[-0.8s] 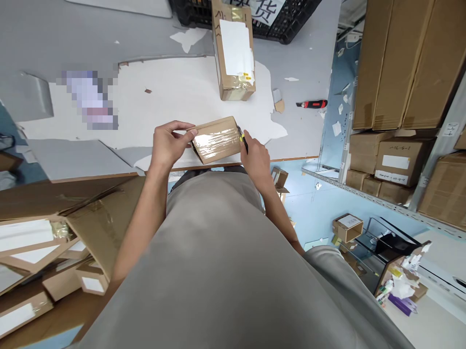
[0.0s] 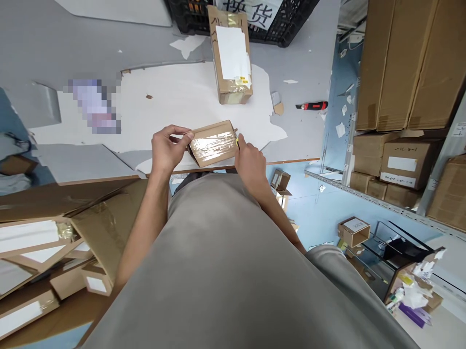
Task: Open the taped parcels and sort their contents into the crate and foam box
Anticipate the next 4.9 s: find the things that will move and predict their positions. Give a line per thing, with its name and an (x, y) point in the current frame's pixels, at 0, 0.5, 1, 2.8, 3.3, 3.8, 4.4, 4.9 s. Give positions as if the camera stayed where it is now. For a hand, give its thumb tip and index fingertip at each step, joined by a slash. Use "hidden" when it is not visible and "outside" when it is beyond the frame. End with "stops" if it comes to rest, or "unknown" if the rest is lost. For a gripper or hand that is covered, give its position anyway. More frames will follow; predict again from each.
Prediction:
small taped cardboard box: (213, 143) (212, 143) (218, 148) (218, 151) (216, 134) (197, 133) (203, 139) (203, 129)
yellow and black utility knife: (237, 142) (236, 140) (241, 150) (266, 137) stops
left hand: (193, 135)/(189, 133) (192, 133)/(189, 134) (197, 135)/(194, 135) (189, 155)/(193, 141) (185, 140)/(183, 129) (159, 138)/(165, 144) (176, 153)/(173, 138) (158, 141)/(162, 133)
right hand: (240, 151)/(240, 134) (236, 150)/(237, 133) (247, 163)/(245, 148) unknown

